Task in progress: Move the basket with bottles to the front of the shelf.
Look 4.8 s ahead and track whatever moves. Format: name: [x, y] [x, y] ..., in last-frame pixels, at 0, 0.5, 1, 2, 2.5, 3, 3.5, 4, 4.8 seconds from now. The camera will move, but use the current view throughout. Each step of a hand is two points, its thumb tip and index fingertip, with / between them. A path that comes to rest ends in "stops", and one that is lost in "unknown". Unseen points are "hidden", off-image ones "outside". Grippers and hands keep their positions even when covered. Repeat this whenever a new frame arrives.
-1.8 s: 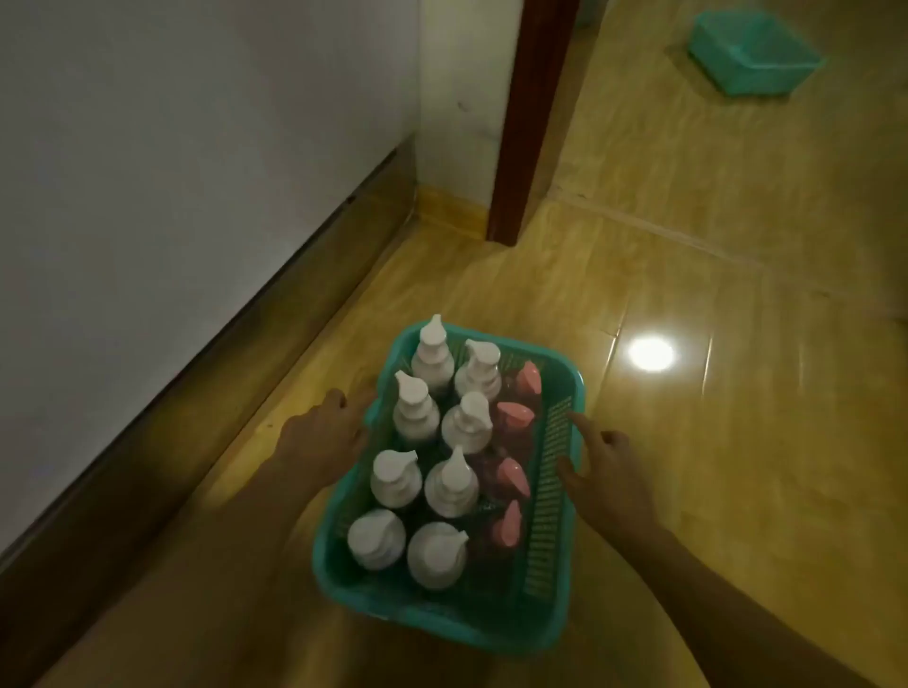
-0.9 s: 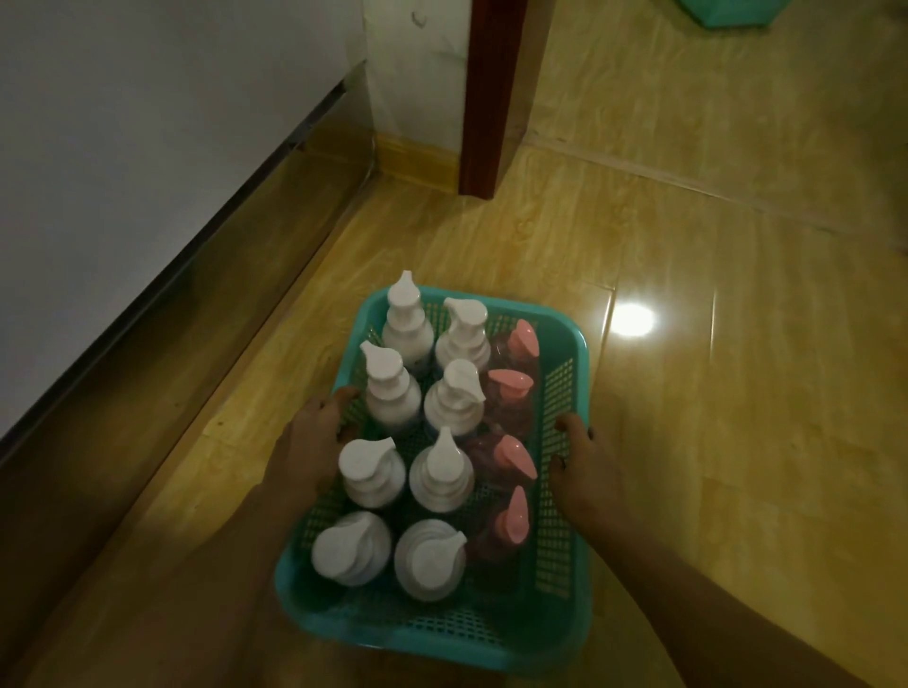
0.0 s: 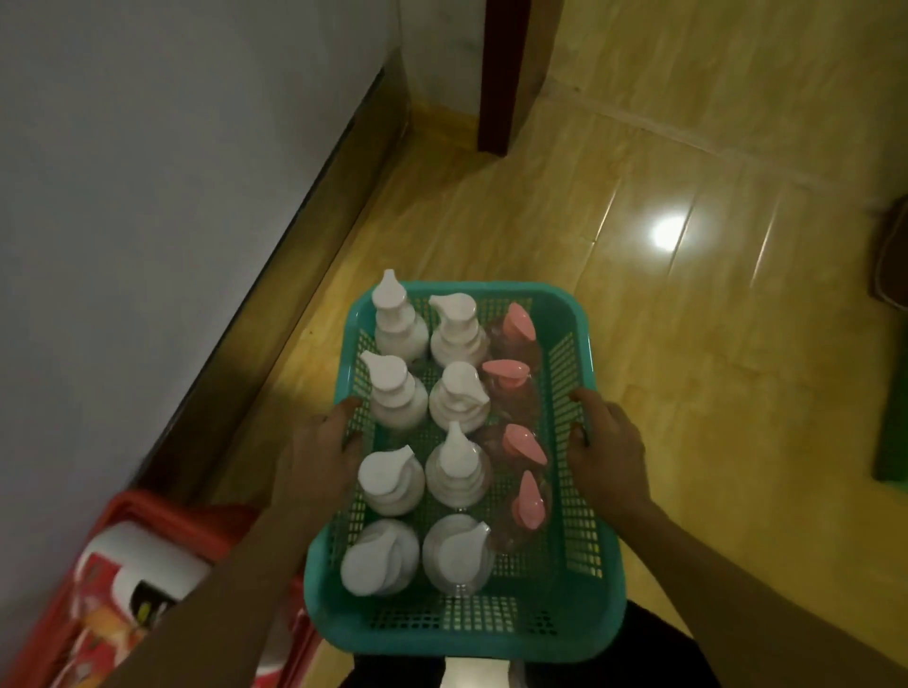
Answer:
teal plastic basket: [465, 471] [517, 455] [491, 442] outside outside outside hidden hidden outside
left hand: [361, 435]/[356, 392] [222, 384]/[221, 280] [164, 337]/[179, 230] outside outside outside outside unknown
right hand: [574, 422]/[572, 392] [808, 356]/[791, 266] [816, 354]/[808, 256] outside unknown

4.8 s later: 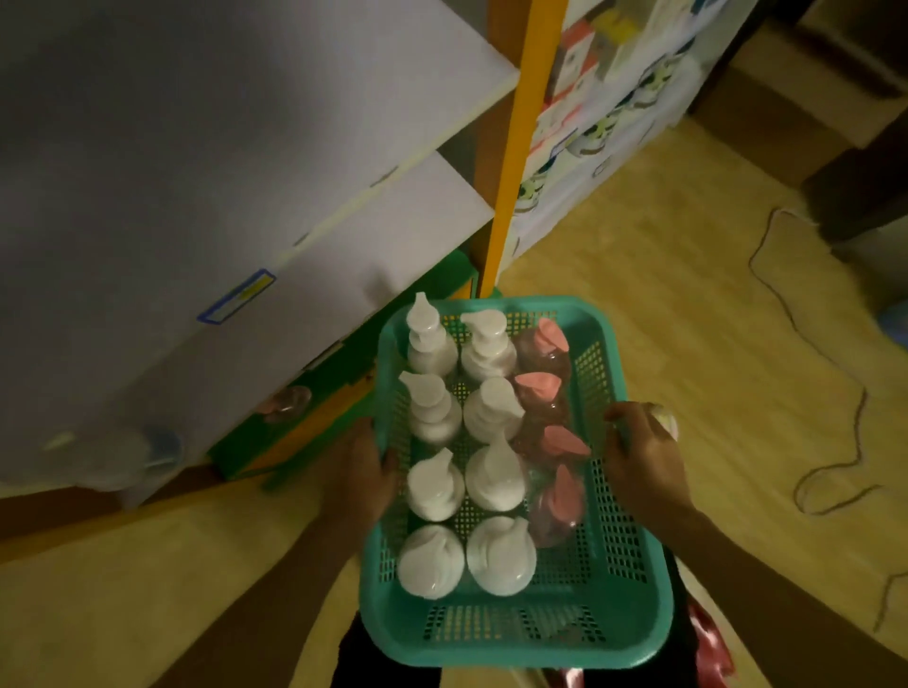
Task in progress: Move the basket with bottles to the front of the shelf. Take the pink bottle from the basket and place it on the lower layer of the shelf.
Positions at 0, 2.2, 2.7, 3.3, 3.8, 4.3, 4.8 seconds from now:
teal plastic basket: [511, 482] [464, 459] stops
pink pump bottle: [556, 508] [556, 508] [556, 508] hidden hidden hidden [503, 506]
pink pump bottle: [550, 445] [550, 445] [550, 445] [550, 445] [550, 445] [476, 469] [508, 512]
right hand: [614, 427]/[608, 412] [492, 422]/[486, 413] unknown

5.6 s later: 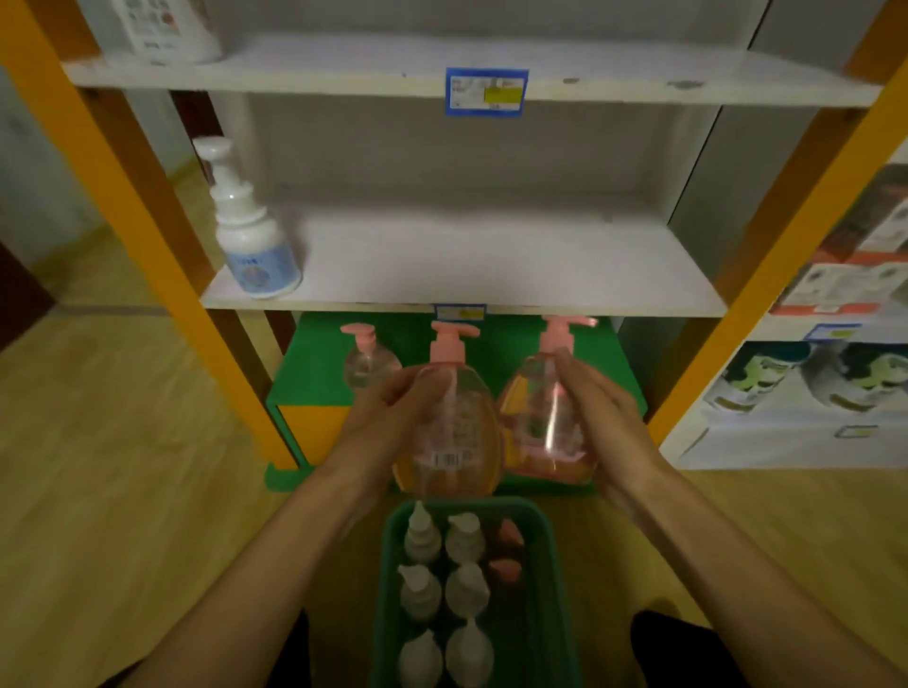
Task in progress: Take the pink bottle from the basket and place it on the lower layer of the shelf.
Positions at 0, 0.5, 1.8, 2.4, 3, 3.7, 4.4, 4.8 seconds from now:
pink pump bottle: [448, 423] [447, 430] [434, 435] [390, 456] [226, 438] [232, 435] [331, 426] [452, 434]
pink pump bottle: [548, 411] [552, 411] [559, 405] [478, 409] [335, 381] [308, 362] stops
left hand: [448, 371]/[459, 371] [433, 381]/[455, 383] [417, 391]/[453, 399] [395, 412]/[395, 414] [220, 385]/[215, 403] [230, 388]/[234, 389] [329, 377]/[335, 381] [432, 370]/[464, 400]
right hand: [558, 357]/[530, 370] [567, 351]/[537, 365] [556, 363]/[548, 364] [463, 394]/[476, 375] [313, 362]/[318, 340] [299, 350]/[299, 350] [364, 365]/[349, 368] [456, 417]/[453, 404]

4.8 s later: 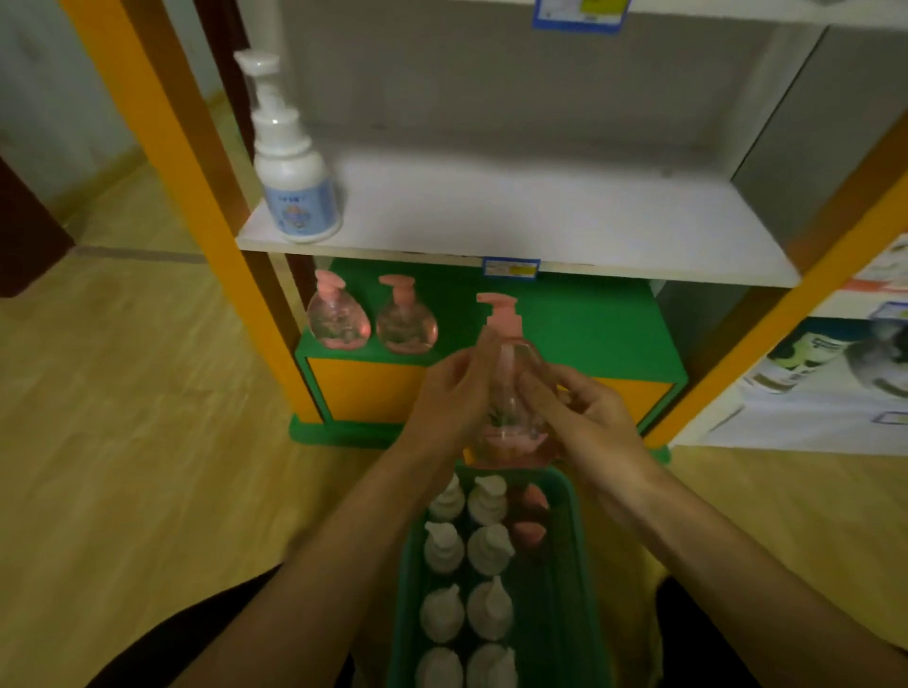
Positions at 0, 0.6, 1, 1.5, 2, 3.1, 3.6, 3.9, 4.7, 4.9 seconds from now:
pink pump bottle: [511, 394] [524, 392] [485, 334] [474, 324] stops
pink pump bottle: [528, 539] [528, 539] [528, 539] [528, 539] [528, 539] hidden hidden [557, 546] [531, 451] [537, 435]
pink pump bottle: [531, 501] [531, 501] [531, 501] [531, 501] [531, 501] [532, 502] [532, 494] [551, 485] [647, 440] [629, 431]
left hand: [498, 325]/[527, 360] [418, 348]/[444, 365] [416, 336]/[440, 350] [416, 328]/[441, 338] [457, 345]/[474, 356] [529, 532]/[528, 521] [534, 564]/[530, 554] [572, 543]/[554, 528] [551, 368]/[541, 349] [554, 350]/[553, 343]
right hand: [523, 377]/[511, 363] [530, 380]/[530, 375] [482, 333]/[490, 316] [477, 334]/[484, 308] [542, 375]/[550, 357] [529, 506]/[540, 493] [527, 493]/[528, 494] unknown

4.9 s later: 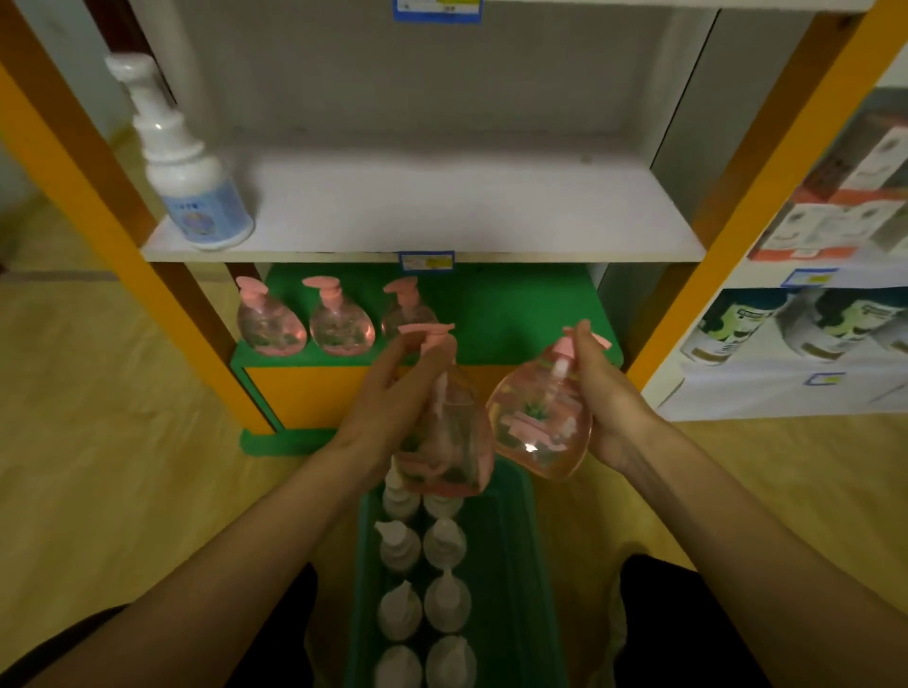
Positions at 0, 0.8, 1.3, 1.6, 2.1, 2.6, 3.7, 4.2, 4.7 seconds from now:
pink pump bottle: [444, 423] [407, 434] [411, 428] [419, 418] [425, 409] [436, 397] [550, 370] [567, 329] [549, 322]
pink pump bottle: [543, 411] [525, 412] [507, 342] [493, 327] [484, 323] stops
left hand: [450, 337]/[454, 330] [406, 345]/[418, 380] [398, 342]/[410, 381] [409, 335]/[418, 375] [414, 328]/[426, 360] [434, 313]/[441, 328] [456, 361]/[456, 367] [466, 366]/[469, 371] [464, 367]/[471, 371]
right hand: [577, 322]/[541, 360] [545, 350]/[510, 379] [492, 322]/[519, 313] [475, 322]/[496, 297] [467, 319]/[483, 298] [508, 321]/[522, 311] [541, 372]/[555, 349] [555, 339]/[580, 313] [556, 333]/[567, 298]

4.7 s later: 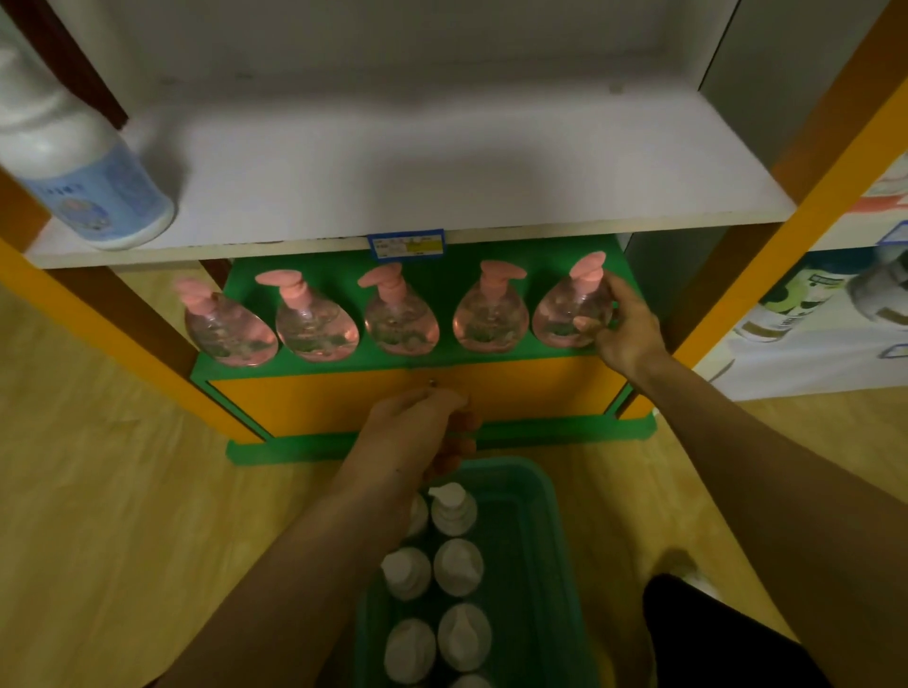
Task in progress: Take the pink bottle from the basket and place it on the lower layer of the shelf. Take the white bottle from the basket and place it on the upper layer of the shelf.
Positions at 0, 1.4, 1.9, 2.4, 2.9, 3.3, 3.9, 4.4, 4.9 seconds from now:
white pump bottle with blue label: [471, 682] [471, 682] [471, 682] outside outside [486, 650] [430, 482] [408, 473] [413, 477]
white pump bottle with blue label: [465, 636] [465, 636] [465, 636] [460, 636] [484, 629] [541, 566] [594, 458] [579, 420] [571, 443]
left hand: [465, 391]/[475, 393] [412, 474]/[419, 490] outside outside/[466, 684] outside/[468, 681] [466, 655]/[464, 607] [406, 366]/[447, 408] [357, 349]/[400, 407] [360, 356]/[413, 420]
right hand: [583, 323]/[595, 277] [476, 455]/[485, 479] [487, 634]/[493, 625] [448, 665]/[465, 615] [479, 648]/[482, 603] [556, 515]/[550, 497] [653, 316]/[588, 382] [606, 308]/[559, 354] [584, 323]/[542, 379]

